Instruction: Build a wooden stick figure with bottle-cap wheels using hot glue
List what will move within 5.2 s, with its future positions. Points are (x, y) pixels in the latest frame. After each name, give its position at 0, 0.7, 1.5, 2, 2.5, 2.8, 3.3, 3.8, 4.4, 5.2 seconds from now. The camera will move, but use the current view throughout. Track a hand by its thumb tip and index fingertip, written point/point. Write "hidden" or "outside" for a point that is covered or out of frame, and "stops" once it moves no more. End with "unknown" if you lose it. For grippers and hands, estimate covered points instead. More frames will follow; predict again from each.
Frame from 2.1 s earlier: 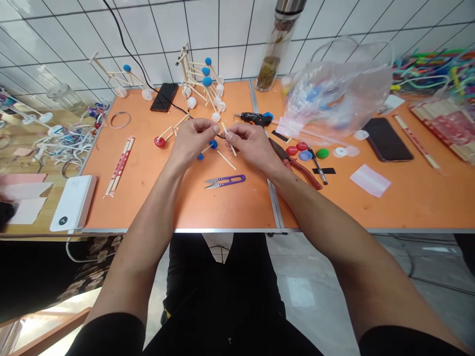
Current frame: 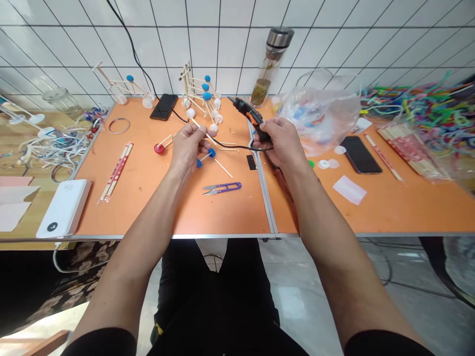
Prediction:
wooden stick: (202, 131) (200, 136) (199, 138) (216, 157) (204, 135) (197, 128) stops
black hot glue gun: (250, 113) (228, 119) (234, 113) (248, 112) (251, 115) (245, 120) (241, 123) stops
left hand: (211, 122)/(203, 132) (216, 116)/(208, 129) (212, 127)/(206, 134) (230, 163)/(224, 165) (215, 128)/(205, 130) (204, 118)/(194, 126) (188, 122)/(187, 123) (188, 125)/(188, 124) (189, 125)/(188, 123) (188, 126)/(192, 118)
right hand: (256, 126)/(265, 126) (228, 137)/(233, 136) (232, 137)/(238, 129) (240, 132)/(250, 121) (242, 117)/(249, 130) (237, 123)/(243, 135) (237, 126)/(239, 139) (238, 127)/(239, 138) (237, 127)/(239, 142) (238, 128)/(240, 144)

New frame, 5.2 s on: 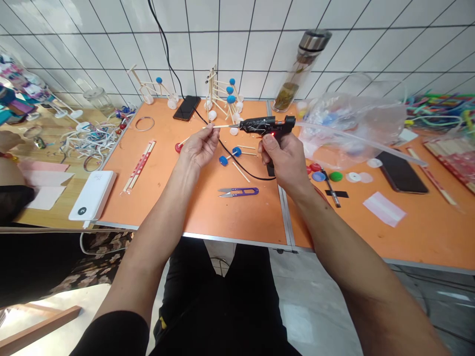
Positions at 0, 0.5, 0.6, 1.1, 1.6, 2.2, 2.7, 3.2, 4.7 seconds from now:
wooden stick: (220, 127) (221, 126) (221, 126) (220, 126) (216, 126) (219, 128) (222, 129) (236, 139) (259, 133)
black hot glue gun: (267, 127) (268, 126) (268, 126) (268, 126) (276, 124) (277, 138) (274, 140) (292, 140) (292, 140)
left hand: (209, 127)/(214, 119) (210, 126)/(213, 120) (210, 126)/(212, 123) (210, 127)/(212, 124) (211, 127)/(216, 120) (214, 128)/(215, 124) (218, 127)/(218, 127) (229, 132)/(229, 130) (223, 153)/(226, 154)
right hand: (264, 132)/(263, 148) (264, 129)/(263, 147) (264, 129)/(264, 147) (263, 131)/(263, 148) (268, 119)/(269, 141) (280, 138)/(278, 136) (278, 155)/(279, 153) (228, 133)/(240, 142) (251, 144)/(262, 143)

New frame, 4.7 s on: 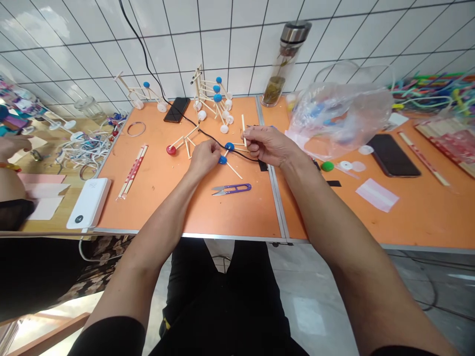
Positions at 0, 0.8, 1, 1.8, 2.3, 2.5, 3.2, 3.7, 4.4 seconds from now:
left hand: (214, 152)/(217, 153) (229, 155)/(228, 161) (227, 158)/(229, 162) (229, 159)/(231, 155) (228, 157)/(228, 152) stops
right hand: (237, 142)/(249, 139) (238, 137)/(252, 136) (237, 139)/(250, 138) (230, 138)/(243, 140) (231, 142)/(242, 141) (231, 141)/(241, 141) stops

